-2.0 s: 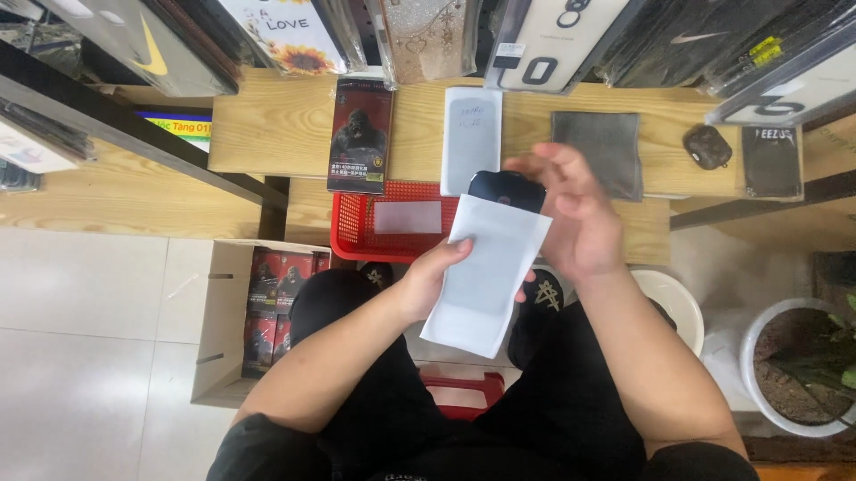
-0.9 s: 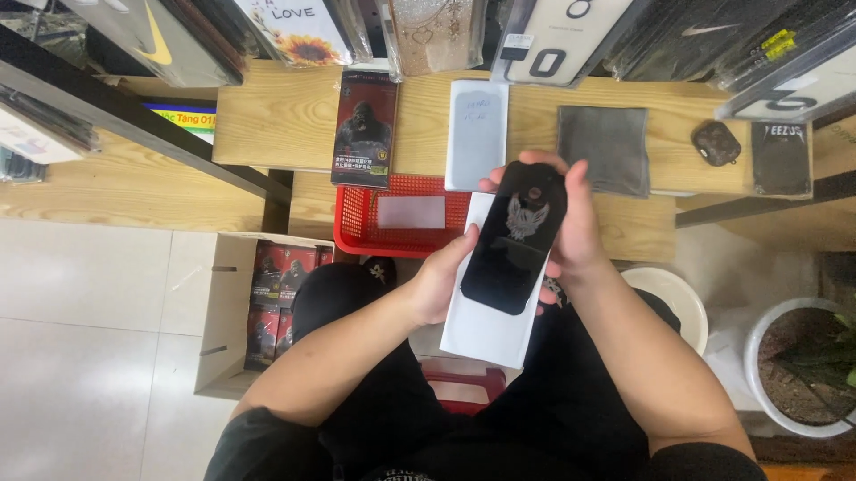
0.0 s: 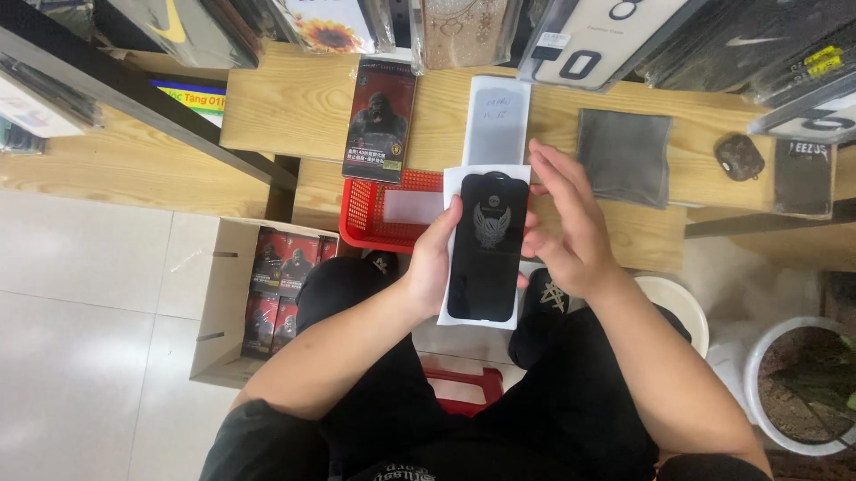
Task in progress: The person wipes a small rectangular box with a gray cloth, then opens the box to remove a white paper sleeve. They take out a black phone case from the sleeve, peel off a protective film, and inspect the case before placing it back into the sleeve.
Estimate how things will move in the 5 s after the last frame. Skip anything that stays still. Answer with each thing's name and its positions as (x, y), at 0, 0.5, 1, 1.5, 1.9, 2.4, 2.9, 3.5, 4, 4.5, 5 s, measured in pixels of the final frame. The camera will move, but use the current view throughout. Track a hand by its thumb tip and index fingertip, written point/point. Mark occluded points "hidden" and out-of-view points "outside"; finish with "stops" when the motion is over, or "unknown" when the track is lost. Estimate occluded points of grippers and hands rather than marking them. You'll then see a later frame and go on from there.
white paper sleeve: (483, 247) (477, 243) (446, 214) (456, 224) (477, 244) (464, 227) (476, 240) (474, 236) (460, 227) (486, 248) (460, 223)
black screen protector with wing logo: (487, 246) (480, 244) (450, 217) (458, 224) (481, 249) (466, 228) (475, 241) (474, 238) (463, 224) (485, 251) (467, 221)
left hand: (461, 183)/(520, 210) (465, 179)/(505, 189) (403, 165)/(480, 176) (424, 170)/(492, 183) (460, 186)/(516, 202) (432, 175)/(501, 191) (449, 174)/(513, 192) (454, 181)/(510, 190) (423, 163)/(498, 179) (463, 193)/(519, 222) (431, 172)/(498, 185)
right hand: (525, 229)/(529, 159) (496, 259)/(482, 194) (456, 351)/(425, 288) (461, 345)/(430, 296) (504, 277)/(473, 220) (483, 303)/(467, 230) (471, 313)/(444, 250) (494, 277)/(495, 191) (452, 332)/(424, 273) (506, 271)/(485, 201) (474, 316)/(455, 241)

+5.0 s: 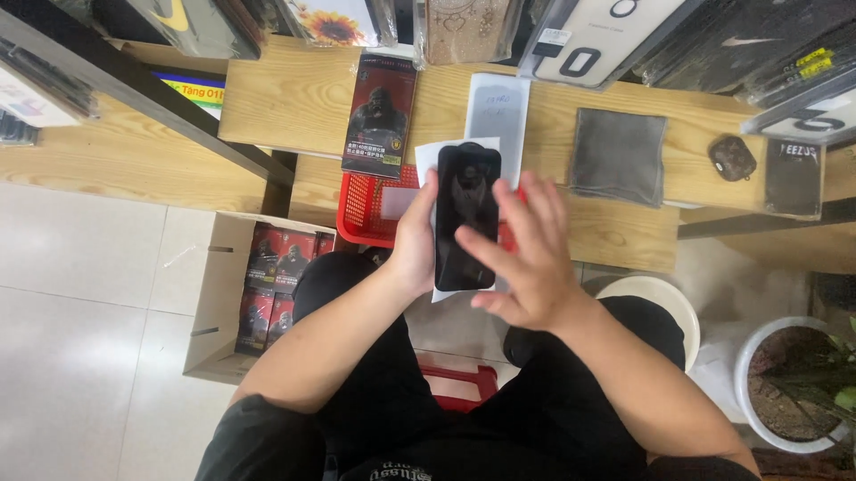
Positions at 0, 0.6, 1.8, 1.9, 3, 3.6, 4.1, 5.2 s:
white paper sleeve: (460, 218) (474, 234) (478, 237) (477, 232) (438, 201) (400, 177) (411, 183) (399, 182)
black screen protector with wing logo: (467, 216) (475, 230) (483, 237) (482, 231) (448, 198) (406, 174) (420, 180) (406, 178)
left hand: (432, 167)/(498, 181) (447, 167)/(509, 188) (472, 193)/(509, 185) (468, 189)/(508, 182) (406, 152)/(472, 152) (354, 135)/(414, 120) (371, 141)/(432, 129) (342, 135)/(420, 126)
right hand: (474, 309)/(456, 235) (462, 296)/(440, 234) (502, 236)/(518, 159) (504, 233)/(521, 157) (473, 271)/(482, 188) (465, 299)/(461, 221) (450, 328)/(429, 261) (466, 297)/(457, 229)

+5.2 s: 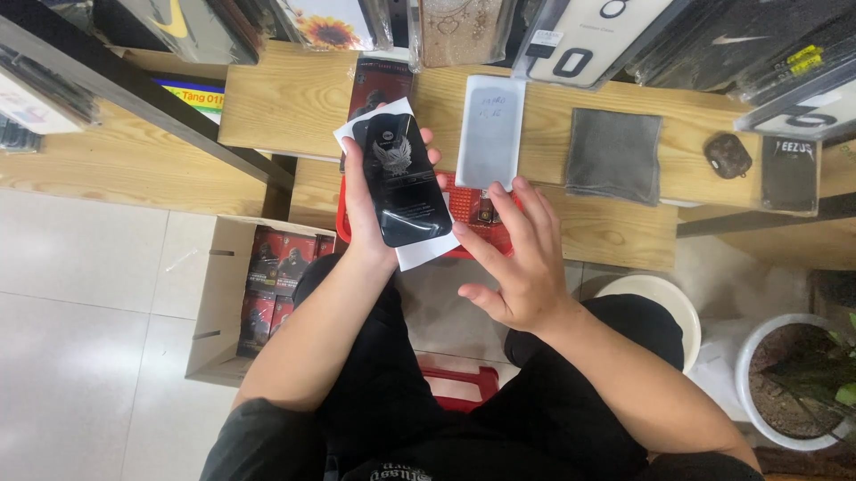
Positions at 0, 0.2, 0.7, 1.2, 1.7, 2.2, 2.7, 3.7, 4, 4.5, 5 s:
white paper sleeve: (396, 183) (396, 185) (398, 186) (414, 191) (436, 208) (465, 234) (469, 220) (445, 200) (466, 222) (466, 226) (469, 228)
black screen protector with wing logo: (403, 179) (403, 181) (403, 181) (421, 186) (457, 208) (487, 241) (489, 230) (553, 219) (552, 226) (550, 229) (551, 221)
left hand: (339, 137)/(416, 127) (342, 140)/(418, 130) (342, 132)/(419, 126) (373, 135)/(432, 130) (439, 165)/(450, 147) (501, 240)/(504, 163) (518, 250)/(499, 159) (441, 171)/(456, 169) (467, 177)/(482, 187) (466, 180)/(477, 188) (479, 188)/(491, 201)
right hand: (462, 295)/(453, 228) (461, 298)/(453, 231) (463, 300)/(454, 235) (454, 315)/(438, 254) (461, 317)/(438, 261) (502, 271)/(485, 212) (513, 232)/(518, 167) (612, 177)/(519, 178) (618, 190)/(518, 190) (617, 196)/(522, 199) (608, 177)/(520, 179)

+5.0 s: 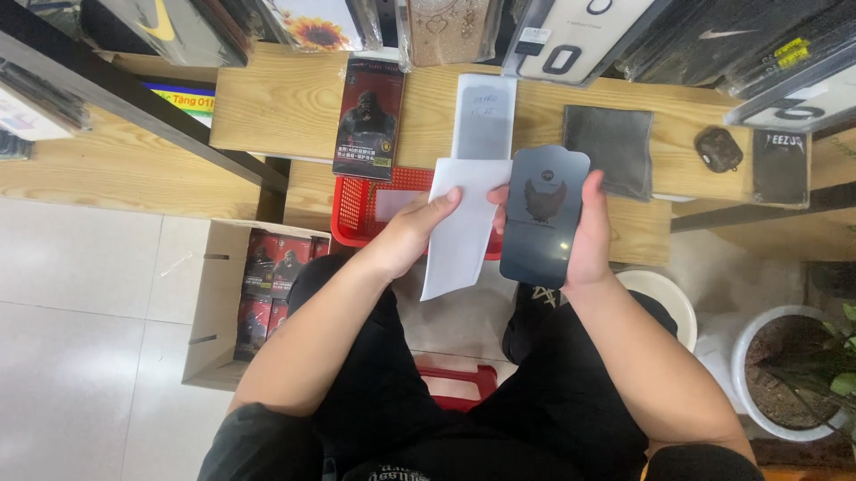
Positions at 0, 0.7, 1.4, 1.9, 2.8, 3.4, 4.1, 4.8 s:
white paper sleeve: (461, 226) (459, 219) (452, 202) (469, 230) (453, 225) (443, 222) (442, 225) (444, 230)
black screen protector with wing logo: (543, 216) (536, 216) (539, 216) (526, 211) (467, 185) (458, 185) (451, 186) (459, 198)
left hand: (470, 185)/(484, 199) (463, 174)/(481, 190) (449, 165)/(469, 194) (481, 204)/(490, 154) (437, 164)/(501, 179) (434, 159)/(488, 175) (416, 160)/(482, 175) (422, 177)/(486, 192)
right hand: (598, 172)/(512, 176) (590, 172)/(501, 182) (595, 172)/(519, 153) (563, 202)/(539, 148) (565, 188)/(559, 141) (546, 192)/(515, 167) (523, 197)/(483, 186) (521, 205)/(485, 199)

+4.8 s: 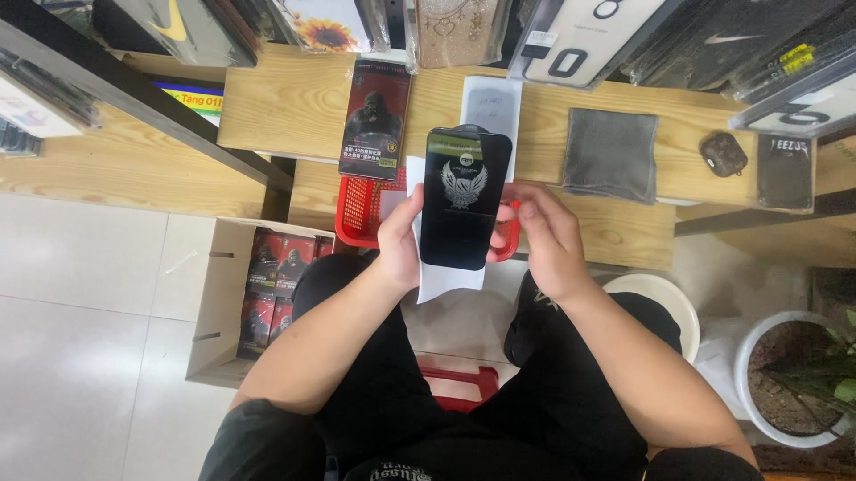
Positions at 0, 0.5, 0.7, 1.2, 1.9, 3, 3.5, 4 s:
white paper sleeve: (448, 230) (450, 230) (456, 238) (488, 279) (488, 284) (489, 255) (488, 252) (485, 249)
black screen protector with wing logo: (464, 198) (468, 196) (479, 205) (534, 244) (598, 212) hidden hidden hidden
left hand: (428, 177)/(490, 192) (436, 171)/(496, 195) (452, 176)/(505, 203) (519, 227)/(546, 254) (516, 263)/(525, 259) (504, 217)/(509, 216) (499, 213)/(505, 214) (493, 209)/(501, 212)
right hand: (525, 206)/(490, 199) (527, 203)/(491, 194) (541, 204)/(499, 185) (603, 211)/(546, 155) (683, 152)/(597, 128) (533, 200)/(512, 191) (515, 211)/(507, 205) (512, 214)/(507, 202)

